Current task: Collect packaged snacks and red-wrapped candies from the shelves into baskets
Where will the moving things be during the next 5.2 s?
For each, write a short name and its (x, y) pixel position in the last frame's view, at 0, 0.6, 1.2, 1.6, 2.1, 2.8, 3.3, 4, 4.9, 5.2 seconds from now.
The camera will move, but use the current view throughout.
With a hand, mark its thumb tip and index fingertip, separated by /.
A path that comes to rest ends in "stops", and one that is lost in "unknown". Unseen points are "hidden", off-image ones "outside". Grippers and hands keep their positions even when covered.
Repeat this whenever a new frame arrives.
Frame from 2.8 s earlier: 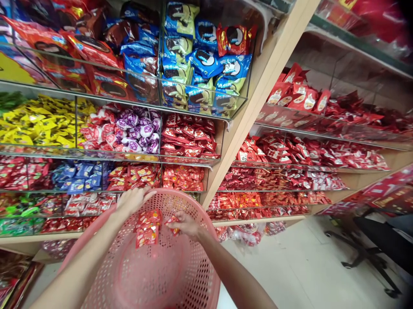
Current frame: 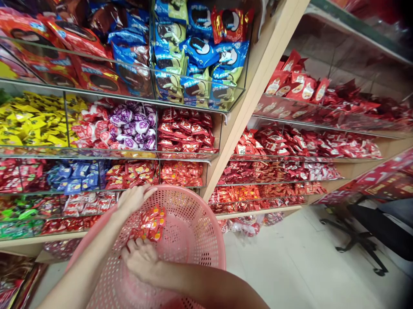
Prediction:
right hand: (128, 258)/(128, 253) (129, 265)/(130, 243) (135, 236)/(134, 234) (136, 238)/(132, 233) (147, 244)/(141, 219) (185, 178)/(186, 173) (189, 184)/(193, 180) (191, 181)/(195, 182) (188, 180)/(190, 179) (193, 181)/(192, 183)

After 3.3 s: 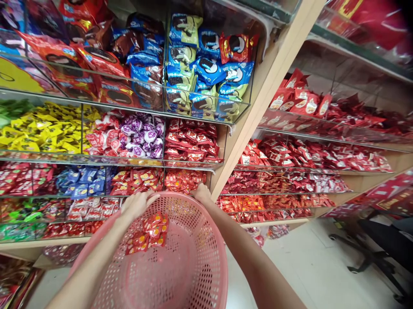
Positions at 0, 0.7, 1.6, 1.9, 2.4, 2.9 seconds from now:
red-wrapped candy: hidden hidden hidden (195, 188) (185, 198) (177, 213)
right hand: (192, 192)/(197, 188) (194, 189)/(198, 190) (191, 187)/(193, 187) (197, 189)/(196, 191) (189, 203)/(193, 193) (178, 217)/(181, 214)

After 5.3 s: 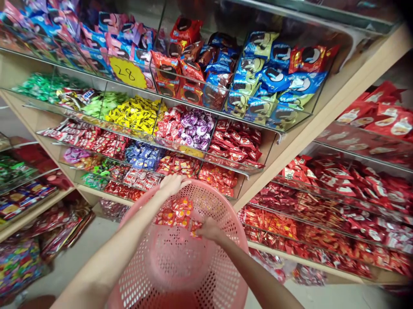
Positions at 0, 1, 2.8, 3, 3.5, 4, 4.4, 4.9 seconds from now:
pink plastic basket: (179, 251) (180, 255) (171, 254) (174, 252) (171, 248) (172, 246) (173, 246) (175, 249)
red-wrapped candy: (196, 228) (185, 220) (173, 233) (177, 231) (174, 230) (175, 225) (176, 223) hidden
red-wrapped candy: hidden hidden hidden hidden hidden hidden (214, 180) (166, 207)
left hand: (191, 181)/(185, 180) (189, 182)/(183, 182) (179, 189)/(173, 187) (183, 188)/(176, 187) (178, 186)/(171, 187) (180, 181)/(173, 182) (182, 180)/(175, 180) (183, 180)/(179, 180)
right hand: (197, 233)/(198, 227) (183, 215)/(189, 214) unknown

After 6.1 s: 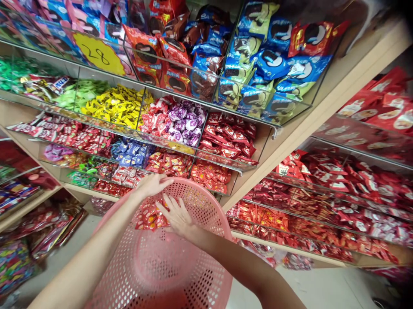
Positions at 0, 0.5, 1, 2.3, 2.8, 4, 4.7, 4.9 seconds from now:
pink plastic basket: (161, 251) (163, 241) (160, 236) (164, 247) (167, 241) (171, 247) (167, 254) (167, 252)
red-wrapped candy: hidden hidden hidden hidden hidden (206, 170) (194, 195) (186, 195)
left hand: (174, 181)/(169, 179) (172, 182)/(168, 181) (167, 182)/(163, 182) (175, 178)/(170, 179) (176, 178)/(171, 181) (184, 183)/(180, 179) (179, 185)/(181, 179) (176, 185)/(179, 186)
right hand: (162, 231)/(158, 203) (212, 172)/(210, 169) (207, 164)/(211, 166) (170, 209)/(165, 192) (163, 210)/(160, 197) (201, 172)/(206, 163) (199, 191)/(190, 191) (192, 190)/(184, 191)

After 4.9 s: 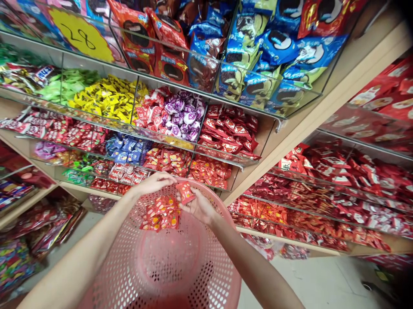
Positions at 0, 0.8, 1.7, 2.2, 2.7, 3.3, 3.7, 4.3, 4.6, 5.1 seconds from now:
red-wrapped candy: (185, 192) (182, 194) (172, 202) (171, 202) (175, 201) (177, 199) (187, 208) (186, 212) stops
left hand: (175, 182)/(178, 183) (173, 191)/(172, 194) (169, 192)/(169, 192) (169, 192)/(167, 192) (170, 191)/(169, 192) (171, 191)/(173, 190) stops
right hand: (191, 187)/(182, 188) (180, 204)/(179, 210) (171, 213)/(172, 215) (175, 203)/(175, 217) (186, 190)/(175, 203) (179, 192)/(173, 194) (188, 216)/(185, 204) (189, 218)/(188, 206) (188, 220)/(189, 209) (185, 217)/(189, 208)

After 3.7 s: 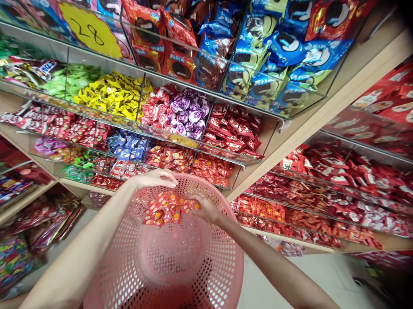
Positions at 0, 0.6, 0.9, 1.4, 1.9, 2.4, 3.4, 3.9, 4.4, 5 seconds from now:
pink plastic basket: (168, 247) (168, 248) (168, 249) (168, 244) (170, 235) (168, 235) (166, 242) (169, 243) (171, 239) (173, 239)
right hand: (191, 213)/(188, 201) (191, 215)/(190, 204) (191, 217)/(191, 206) (188, 214)/(191, 205) (212, 171)/(214, 165) (208, 171)/(212, 162) (181, 181)/(180, 185) (186, 183)/(188, 190) (189, 183)/(188, 187) (181, 187)/(181, 189)

